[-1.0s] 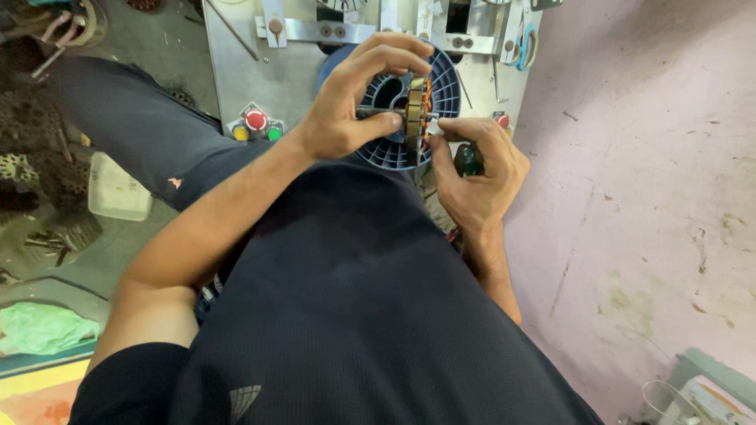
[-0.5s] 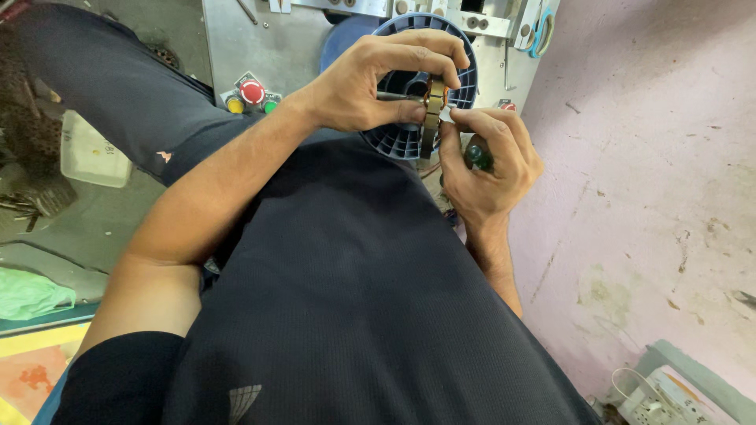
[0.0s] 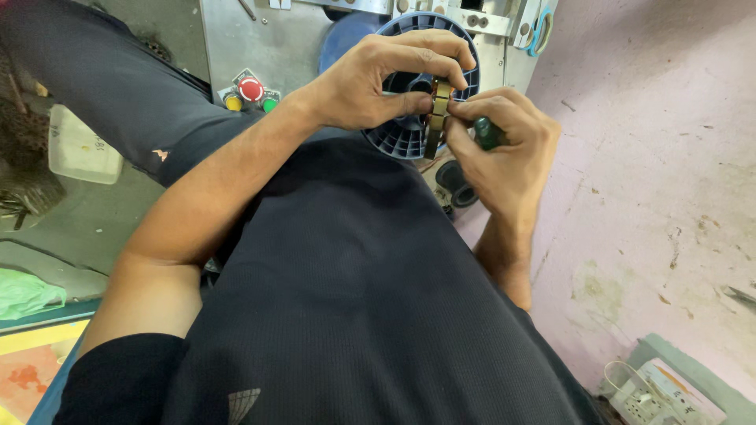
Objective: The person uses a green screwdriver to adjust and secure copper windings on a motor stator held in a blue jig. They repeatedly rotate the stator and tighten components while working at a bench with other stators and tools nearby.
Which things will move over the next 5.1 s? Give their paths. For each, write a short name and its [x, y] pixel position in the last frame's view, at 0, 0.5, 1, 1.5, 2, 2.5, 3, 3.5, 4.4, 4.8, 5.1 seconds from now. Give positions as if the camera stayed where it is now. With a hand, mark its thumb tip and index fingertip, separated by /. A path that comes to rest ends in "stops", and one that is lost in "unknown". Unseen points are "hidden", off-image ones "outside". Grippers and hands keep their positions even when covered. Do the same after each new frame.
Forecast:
copper-wound motor stator: [438, 112] [447, 111] [453, 103] [440, 107] [436, 108] [436, 109] [439, 106] [433, 109] [431, 94] [417, 85] [432, 90]
green screwdriver: [486, 133] [503, 93] [488, 109] [542, 131] [483, 182] [524, 143] [556, 117] [519, 92] [464, 80] [444, 76] [511, 91]
left hand: [436, 114]/[462, 85] [431, 128]/[462, 77] [436, 111]/[459, 75] [444, 158]/[472, 67] [439, 119]/[468, 69] [445, 114]/[461, 84] [446, 109]/[464, 82] [443, 110]/[461, 80] [451, 92]/[485, 19] [457, 76]/[484, 6] [475, 105]/[496, 53]
right hand: [450, 119]/[455, 106] [455, 113]/[462, 96] [457, 111]/[467, 93] [543, 127]/[589, 119] [468, 155]/[515, 199] [487, 126]/[544, 150] [507, 97]/[602, 103] [480, 95]/[532, 80] [455, 75]/[464, 67] [442, 69]/[447, 62] [496, 69]/[505, 68]

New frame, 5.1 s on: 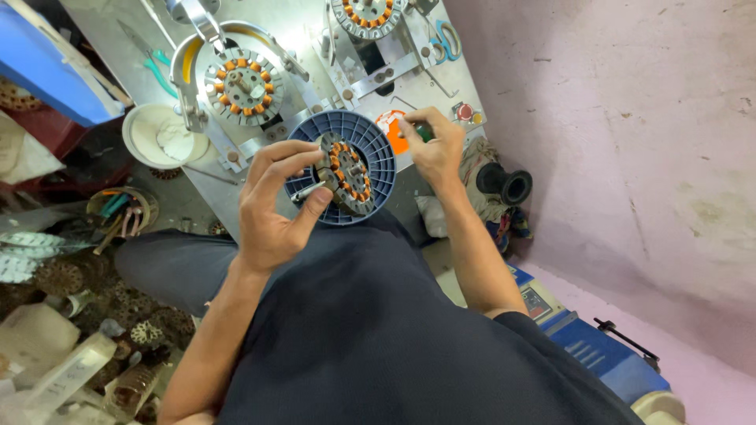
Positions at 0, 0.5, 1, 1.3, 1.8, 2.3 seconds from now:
copper-wound motor stator: [346, 174] [360, 161] [360, 161] [365, 180] [376, 181] [375, 184]
green screwdriver: [423, 132] [409, 234] [392, 218] [399, 213] [394, 215] [386, 209]
small white insulation paper: [399, 118] [357, 217] [349, 214] [359, 194] stops
left hand: [332, 191]/[320, 153] [354, 217]/[345, 212] [342, 217]/[334, 209] [328, 205]/[323, 173] [349, 204]/[344, 180] [344, 201]/[341, 178]
right hand: [400, 124]/[406, 120] [364, 213]/[365, 211] [361, 203]/[361, 197] [366, 199]/[365, 193] [362, 198]/[359, 193] [362, 198]/[353, 192]

